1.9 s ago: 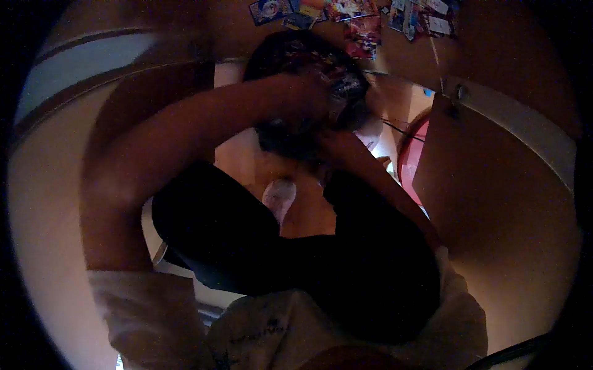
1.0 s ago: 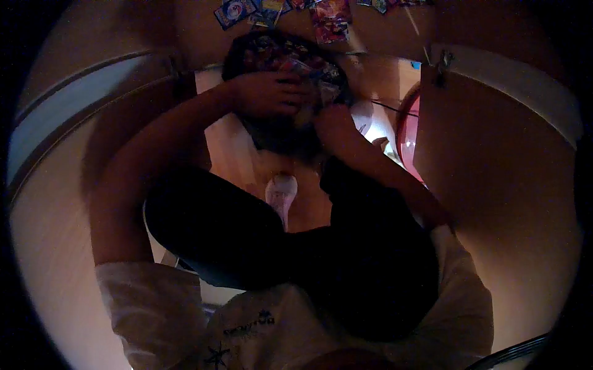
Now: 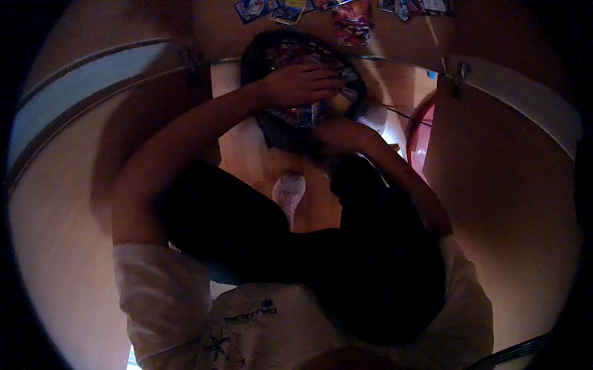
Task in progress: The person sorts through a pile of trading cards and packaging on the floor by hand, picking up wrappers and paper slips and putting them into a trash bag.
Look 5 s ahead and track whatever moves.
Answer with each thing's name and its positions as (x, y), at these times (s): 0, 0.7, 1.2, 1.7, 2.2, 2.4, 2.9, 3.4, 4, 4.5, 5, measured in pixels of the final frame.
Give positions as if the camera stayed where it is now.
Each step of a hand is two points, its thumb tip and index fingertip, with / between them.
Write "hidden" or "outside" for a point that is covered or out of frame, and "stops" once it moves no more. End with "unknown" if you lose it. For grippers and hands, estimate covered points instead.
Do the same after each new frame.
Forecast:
left hand: (311, 100)/(333, 92) (334, 78)/(337, 62) (330, 75)/(336, 62) outside outside outside outside outside outside unknown
right hand: (325, 154)/(327, 145) (269, 183)/(267, 165) (298, 145)/(272, 120) unknown

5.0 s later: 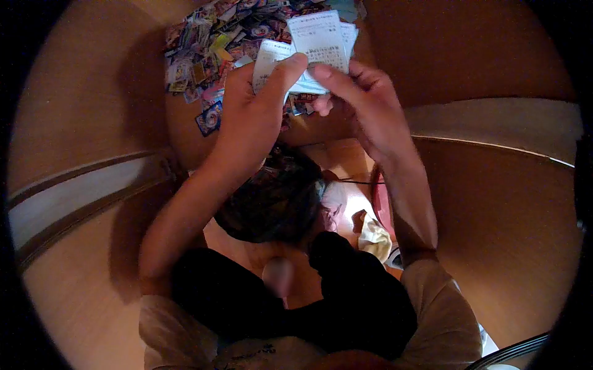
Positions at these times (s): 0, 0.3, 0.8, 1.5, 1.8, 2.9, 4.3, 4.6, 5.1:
bunch of white paper slips: (304, 54) (296, 43) (309, 63) (322, 79) (319, 79) (324, 74) (307, 101) (306, 114) (339, 51)
left hand: (299, 59)/(312, 69) (298, 52)/(308, 60) (317, 73)/(325, 75) (325, 74)/(339, 80) (314, 73)/(333, 81) (328, 75)/(340, 79) (310, 108)/(319, 107) (312, 122)/(312, 127) (296, 76)/(287, 64)
right hand: (316, 76)/(307, 75) (341, 46)/(346, 33) (338, 62)/(337, 44) (348, 60)/(348, 49) (346, 59)/(344, 51) (365, 52)/(351, 41) (319, 81)/(320, 66) (313, 106)/(308, 98) (353, 46)/(347, 48)

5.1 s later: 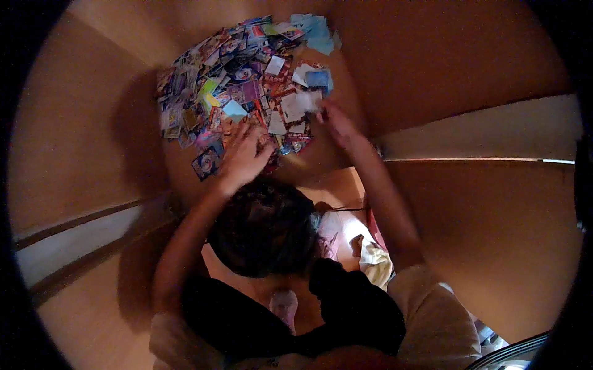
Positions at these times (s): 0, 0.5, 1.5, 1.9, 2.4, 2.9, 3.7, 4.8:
bunch of white paper slips: (309, 102) (296, 110) (269, 130) (259, 150) (253, 132) (260, 164) (322, 44) (322, 44)
handful of foil wrappers and cards: hidden hidden hidden hidden (253, 159) (253, 159) (263, 130) (221, 168)
left hand: (269, 143)/(261, 131) (233, 120)/(214, 95) (261, 125)/(272, 120) (261, 145)/(266, 139) (233, 133)/(239, 121) (258, 145)/(255, 142) (239, 155)/(211, 131) (213, 163)/(195, 146)
right hand: (318, 102)/(313, 103) (287, 27)/(304, 13) (277, 131)/(274, 127) (273, 150)/(267, 152) (282, 124)/(278, 132) (260, 163)/(262, 148) (274, 114)/(291, 82) (212, 155)/(211, 156)

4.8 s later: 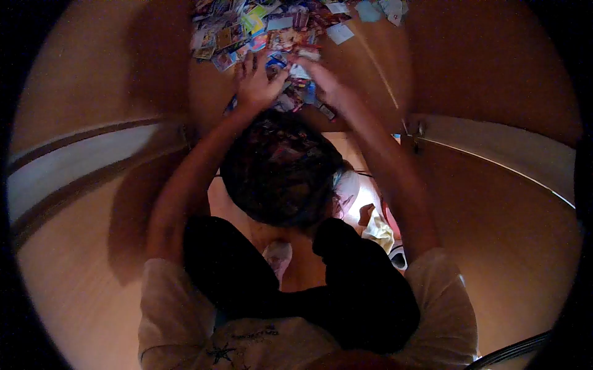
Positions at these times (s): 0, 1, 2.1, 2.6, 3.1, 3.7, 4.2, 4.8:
handful of foil wrappers and cards: (296, 81) (321, 112) hidden hidden hidden hidden hidden hidden
red foil wrapper: hidden (246, 122) (259, 124) (268, 88) (246, 90) (257, 51) outside hidden
dark card packet with red stripe: hidden hidden (302, 119) (300, 82) (298, 32) stops
left hand: (284, 73)/(265, 48) (238, 119)/(232, 108) (263, 124)/(235, 102) (260, 119)/(258, 89) (237, 113)/(226, 81) (250, 65)/(241, 44) outside outside
right hand: (293, 60)/(285, 63) (323, 124)/(330, 109) (300, 125)/(313, 107) (289, 89)/(302, 63) outside outside outside outside

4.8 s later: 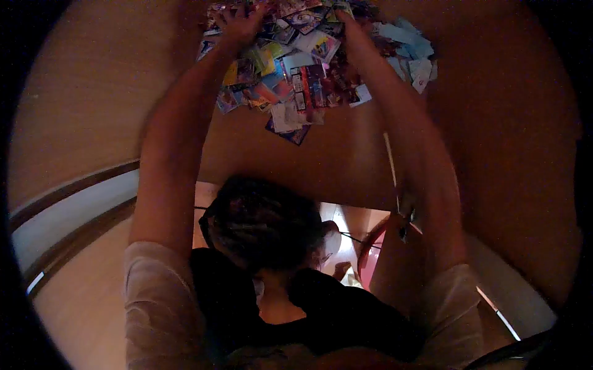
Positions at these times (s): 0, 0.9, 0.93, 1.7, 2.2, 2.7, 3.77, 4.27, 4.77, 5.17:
black trash bag: (262, 225) (262, 225) (262, 225) (262, 225) (262, 225) (262, 225) (262, 225) (262, 225) (262, 225) (251, 238)
large bunch of trading cards and wrappers: (296, 32) (259, 107) (258, 104) (360, 28) (299, 70) (329, 58) (313, 200) (231, 260) (202, 280) (199, 286)
left hand: (248, 19)/(257, 5) (225, 101)/(214, 74) (221, 95)/(203, 68) (339, 23)/(346, 6) (179, 58)/(159, 45) (289, 74)/(292, 50) (206, 118)/(196, 97) unknown
right hand: (333, 8)/(334, 14) (295, 78)/(303, 69) (294, 79)/(302, 71) (339, 30)/(341, 27) (267, 76)/(284, 65) (313, 73)/(317, 64) (323, 225)/(350, 192) unknown

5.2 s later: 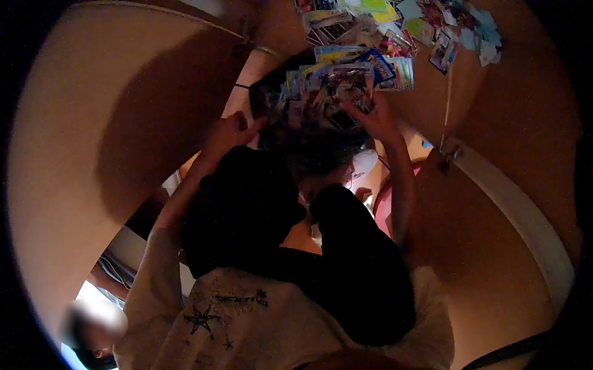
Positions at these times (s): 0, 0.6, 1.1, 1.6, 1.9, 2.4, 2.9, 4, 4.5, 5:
black trash bag: (313, 120) (302, 119) (309, 108) (330, 106) (318, 113) stops
large bunch of trading cards and wrappers: (343, 85) (297, 98) hidden hidden hidden hidden hidden hidden hidden hidden
left hand: (257, 125)/(251, 125) (233, 125)/(237, 146) (245, 104)/(251, 124) (325, 91)/(315, 96) (421, 37)/(414, 22) (458, 62)/(477, 39) (475, 38)/(490, 26) outside outside (477, 12)/(487, 11)
right hand: (344, 107)/(348, 95) (314, 137)/(304, 114) (325, 98)/(332, 68) (409, 93)/(409, 77) (438, 67)/(462, 47) (483, 65)/(496, 55) (511, 80)/(517, 74) outside (493, 22)/(508, 20) (491, 31)/(498, 24)

